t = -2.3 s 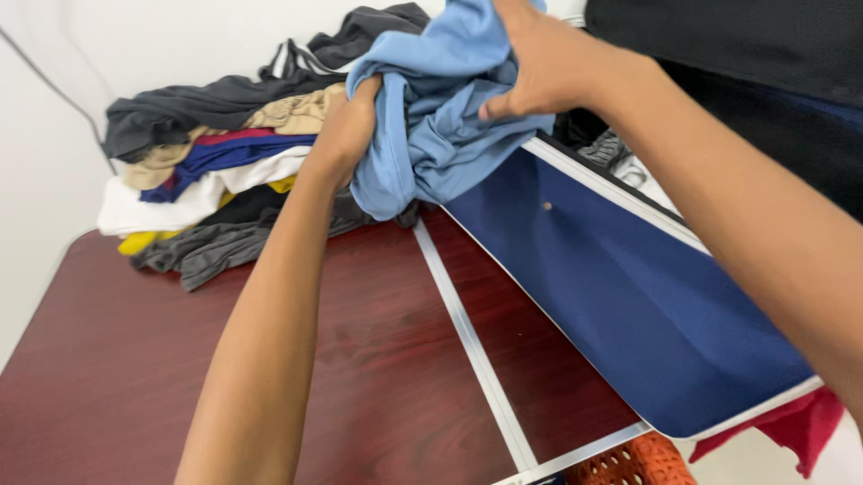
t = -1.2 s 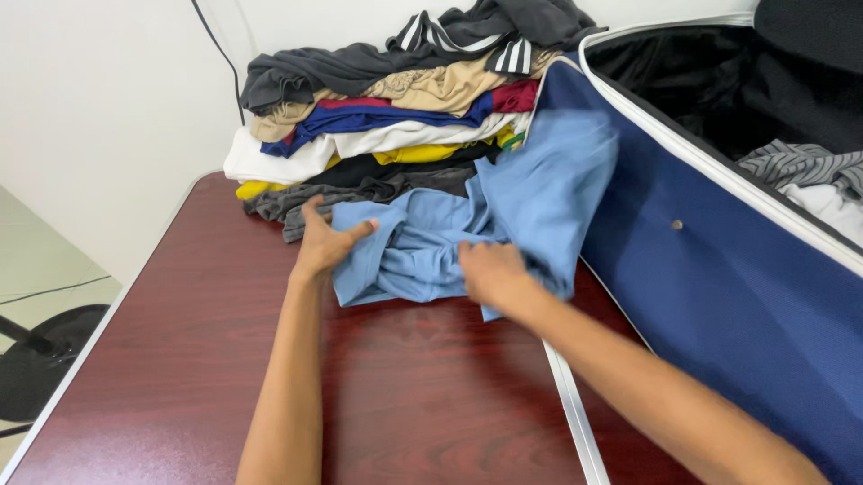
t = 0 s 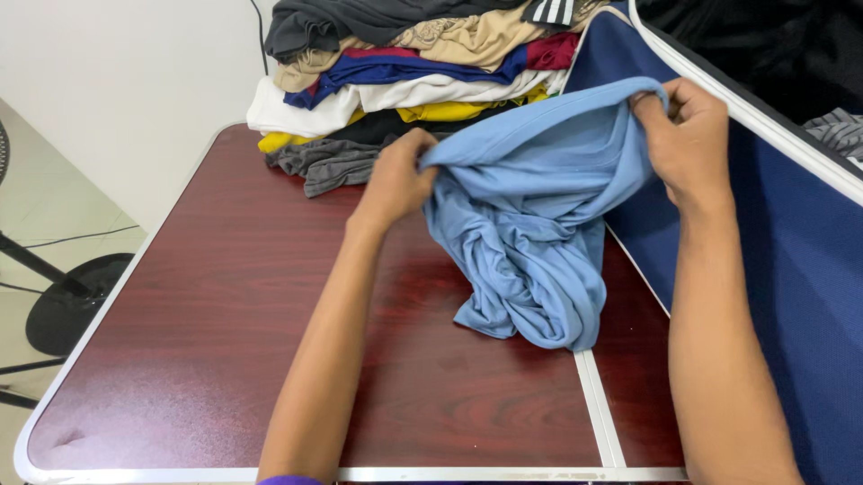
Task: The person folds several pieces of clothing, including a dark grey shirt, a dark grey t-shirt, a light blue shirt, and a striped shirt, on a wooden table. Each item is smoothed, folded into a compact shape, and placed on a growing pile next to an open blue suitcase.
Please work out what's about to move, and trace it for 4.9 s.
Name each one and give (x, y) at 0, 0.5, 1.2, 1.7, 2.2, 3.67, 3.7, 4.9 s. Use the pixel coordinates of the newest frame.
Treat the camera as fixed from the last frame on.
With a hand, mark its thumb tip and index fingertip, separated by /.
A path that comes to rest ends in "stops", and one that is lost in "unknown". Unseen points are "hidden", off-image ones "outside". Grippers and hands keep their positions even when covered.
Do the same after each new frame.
light blue t-shirt: (526, 216) (516, 238) (504, 220) (508, 240) (512, 228) (505, 195) (499, 195) (442, 183)
left hand: (436, 166)/(435, 148) (440, 172)/(448, 178) (379, 114)/(395, 136) (435, 171)/(441, 168) (451, 120)/(465, 112) (429, 160)/(423, 138) (416, 147)/(408, 125) (426, 109)/(372, 98)
right hand: (632, 92)/(630, 107) (584, 146)/(571, 175) (597, 156)/(579, 154) (573, 138)/(576, 147) (560, 120)/(537, 117) (629, 92)/(642, 57) (631, 91)/(641, 59) (498, 198)/(504, 187)

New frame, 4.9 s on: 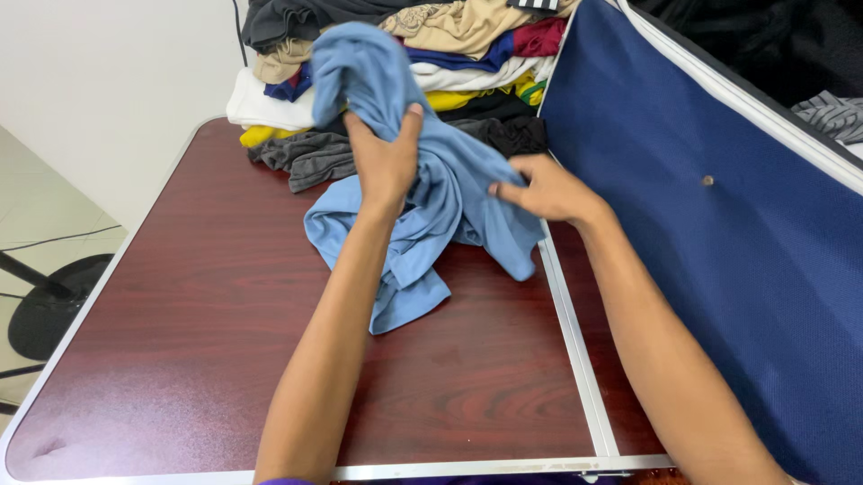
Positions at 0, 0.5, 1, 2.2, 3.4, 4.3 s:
light blue t-shirt: (431, 182) (448, 212) (456, 202) (392, 210) (387, 217) (380, 218)
left hand: (414, 107)/(358, 95) (468, 160)/(480, 132) (393, 229)/(375, 161) (502, 215)/(516, 195) (478, 230)/(485, 188) (462, 207)/(447, 167)
right hand: (489, 196)/(495, 185) (505, 144)/(495, 138) (506, 185)/(526, 142) (536, 163)/(526, 166) (537, 196)/(551, 164) (480, 232)/(467, 198)

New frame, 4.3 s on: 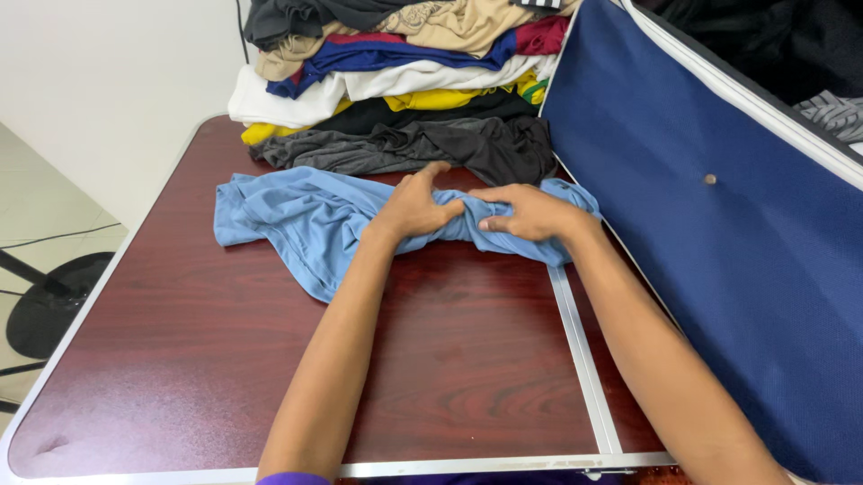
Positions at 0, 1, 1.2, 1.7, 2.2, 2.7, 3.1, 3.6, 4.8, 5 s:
light blue t-shirt: (378, 216) (399, 207) (384, 215) (411, 199) (413, 210) (412, 195) (412, 200) (420, 190) (410, 106) (407, 108)
left hand: (461, 204)/(446, 164) (404, 228)/(390, 170) (345, 272)/(323, 186) (311, 210)/(308, 190) (323, 250)/(318, 190) (304, 205)/(312, 185) (322, 238)/(330, 230) (331, 222)/(324, 186) (307, 129)/(314, 91) (319, 141)/(328, 108)
right hand: (479, 230)/(466, 195) (500, 197)/(513, 195) (501, 190)/(526, 193) (510, 190)/(529, 187) (544, 238)/(518, 188) (542, 185)/(537, 175) (514, 221)/(505, 174) (502, 194)/(507, 181) (513, 109)/(515, 86) (504, 107)/(502, 81)

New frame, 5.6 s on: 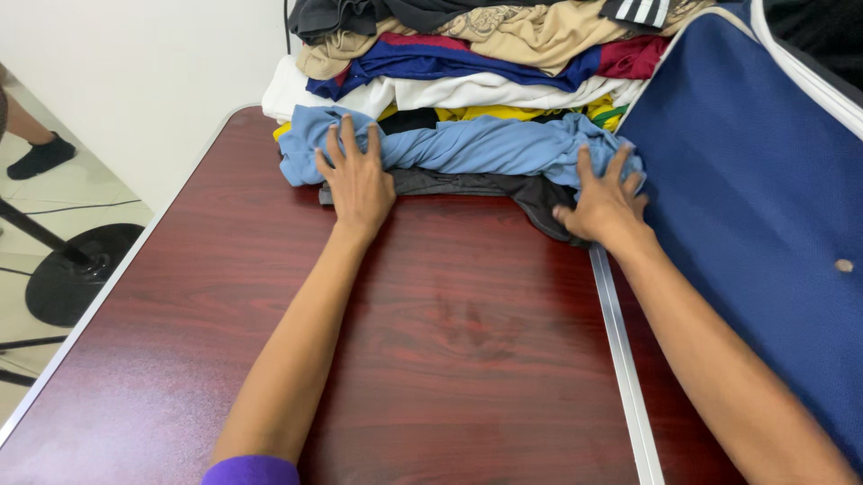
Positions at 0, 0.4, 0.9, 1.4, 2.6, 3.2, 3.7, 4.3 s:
light blue t-shirt: (465, 145) (462, 145) (469, 146) (470, 145) (445, 148) stops
left hand: (378, 175)/(372, 126) (386, 180)/(381, 132) (383, 174)/(378, 133) (386, 177)/(378, 128) outside outside outside outside
right hand: (555, 217)/(578, 149) (582, 194)/(584, 141) (573, 190)/(587, 187) (540, 203)/(580, 184) unknown

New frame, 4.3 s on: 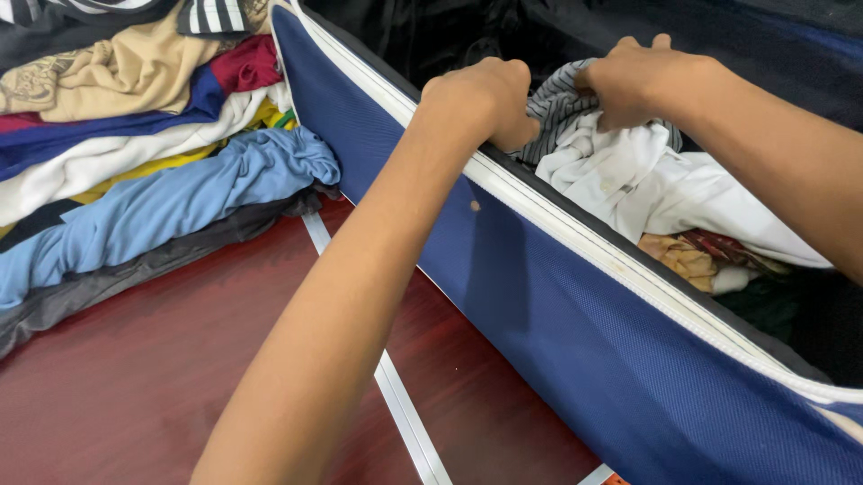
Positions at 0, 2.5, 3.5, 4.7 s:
grey striped polo shirt: (566, 97) (301, 110) (245, 184) (204, 293)
left hand: (527, 135)/(508, 106) (89, 195)/(102, 163) (65, 305)/(66, 274) outside
right hand: (607, 139)/(581, 93) (412, 56)/outside (303, 156)/(215, 93) (40, 363)/(46, 260)

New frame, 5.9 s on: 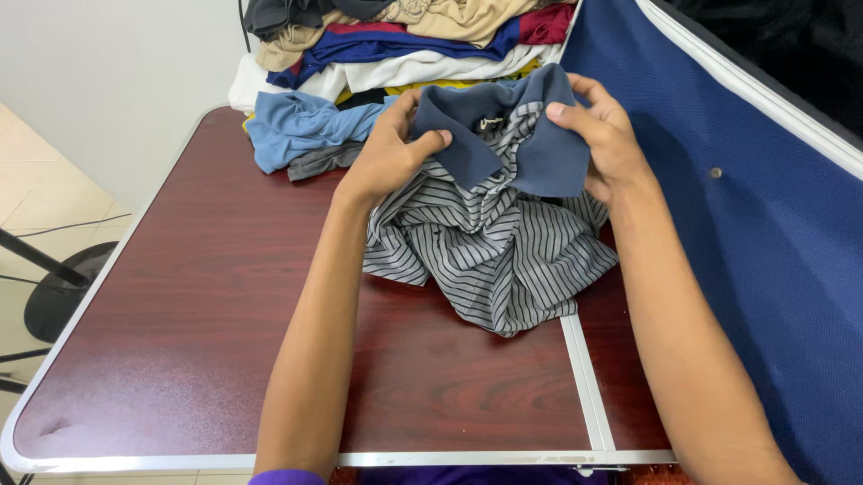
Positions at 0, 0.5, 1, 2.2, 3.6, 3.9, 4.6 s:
grey striped polo shirt: (492, 209) (496, 221) (493, 217) (505, 204) (477, 166) (495, 186) (440, 157)
left hand: (443, 140)/(440, 102) (465, 170)/(462, 136) (447, 122)/(437, 114) (460, 124)/(475, 95) (399, 128)/(398, 78) (431, 161)/(443, 130) (339, 131)/(335, 82)
right hand: (559, 99)/(557, 77) (547, 122)/(542, 91) (526, 143)/(530, 127) (525, 127)/(522, 110) (580, 103)/(592, 92) (593, 101)/(604, 90) (567, 110)/(561, 108)

